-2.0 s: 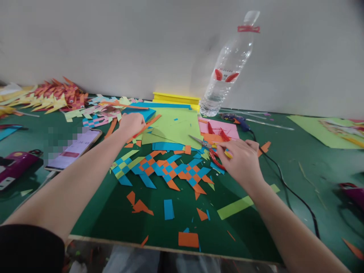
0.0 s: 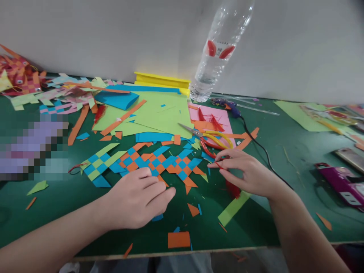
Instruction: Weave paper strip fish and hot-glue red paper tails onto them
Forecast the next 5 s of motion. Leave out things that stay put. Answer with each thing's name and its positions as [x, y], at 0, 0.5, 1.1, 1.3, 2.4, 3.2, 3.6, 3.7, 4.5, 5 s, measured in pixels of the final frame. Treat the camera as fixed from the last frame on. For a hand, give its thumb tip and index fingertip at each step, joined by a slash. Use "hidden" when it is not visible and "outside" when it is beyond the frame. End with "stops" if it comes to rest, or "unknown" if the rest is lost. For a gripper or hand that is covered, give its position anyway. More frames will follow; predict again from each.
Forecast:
red tassel: [231, 186] [229, 181] [232, 181] [230, 176] [233, 195] [248, 166] [227, 169] [228, 172] [238, 138] [213, 164]
left hand: [166, 195]/[174, 190] [166, 192]/[172, 189] [167, 191]/[173, 190] [168, 191]/[173, 191] [168, 194]/[172, 191] [167, 194]/[172, 194] [168, 196]/[172, 194] [167, 196]/[171, 194] [167, 197]/[170, 196] [168, 199]/[170, 198]
right hand: [221, 170]/[215, 174] [220, 168]/[211, 166] [222, 164]/[224, 170] [224, 163]/[221, 168] [222, 177]/[213, 185] [255, 150]/[247, 154] [223, 160]/[220, 164] [222, 162]/[222, 166] [241, 144]/[233, 138] [207, 166]/[203, 161]

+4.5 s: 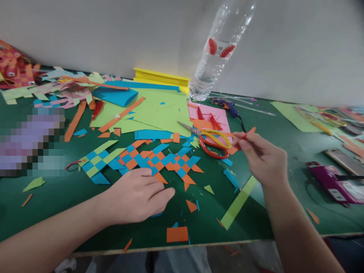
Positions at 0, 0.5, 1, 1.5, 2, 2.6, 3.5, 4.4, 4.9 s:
red tassel: [236, 136] [211, 162] stops
left hand: [167, 194]/[170, 192] [167, 196]/[169, 194] [167, 198]/[170, 194] [167, 197]/[171, 194] [167, 198]/[171, 195] [167, 199]/[170, 197] [167, 199]/[169, 198] [167, 201]/[168, 200] [166, 207]/[172, 204]
right hand: [239, 143]/[231, 137] [206, 163]/[202, 159] [203, 164]/[201, 163] [205, 165]/[204, 165] [205, 163]/[204, 165] [206, 165]/[203, 164] [205, 164]/[203, 166] [219, 150]/[215, 150] [233, 108]/[236, 105]

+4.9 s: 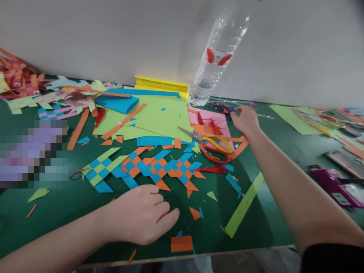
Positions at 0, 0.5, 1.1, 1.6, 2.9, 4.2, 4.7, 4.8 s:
purple hot glue gun: [226, 108] [229, 107] [234, 122] [238, 125] [243, 125] stops
left hand: [169, 216]/[175, 213] [172, 215]/[177, 211] [171, 215]/[172, 214] [180, 198]/[182, 193] [197, 184]/[187, 173] [195, 172]/[189, 170] [190, 166]/[186, 170] [190, 166]/[186, 170]
right hand: [232, 113]/[235, 110] [227, 112]/[233, 108] [232, 135]/[246, 122] [236, 139]/[249, 126] stops

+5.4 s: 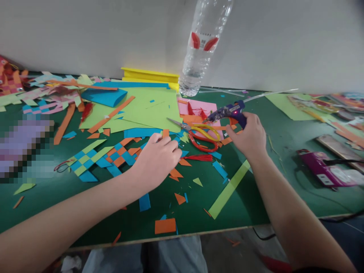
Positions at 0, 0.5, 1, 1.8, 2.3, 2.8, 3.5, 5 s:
purple hot glue gun: [229, 112] [212, 119] [199, 131] [198, 132] [198, 133] [199, 131] [202, 128] [198, 132]
left hand: [177, 157]/[172, 161] [188, 234]/[185, 231] [185, 240]/[176, 242] [184, 241]/[172, 240] stops
right hand: [227, 127]/[238, 114] [214, 133]/[221, 115] [207, 138]/[207, 123] [207, 139]/[206, 125] [205, 139]/[204, 126] [207, 138]/[206, 125] [210, 136]/[211, 118] [207, 139]/[205, 126]

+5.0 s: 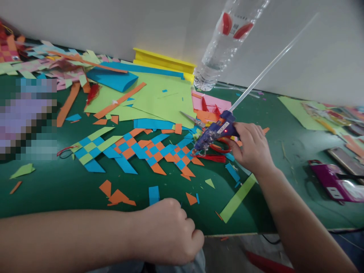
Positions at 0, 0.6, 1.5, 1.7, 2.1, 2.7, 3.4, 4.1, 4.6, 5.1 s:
right hand: [225, 139]/[227, 125] [226, 139]/[229, 121] [230, 138]/[236, 122] [231, 138]/[235, 123] [229, 138]/[232, 125] [228, 138]/[232, 126] [231, 136]/[237, 119] [229, 139]/[232, 123] stops

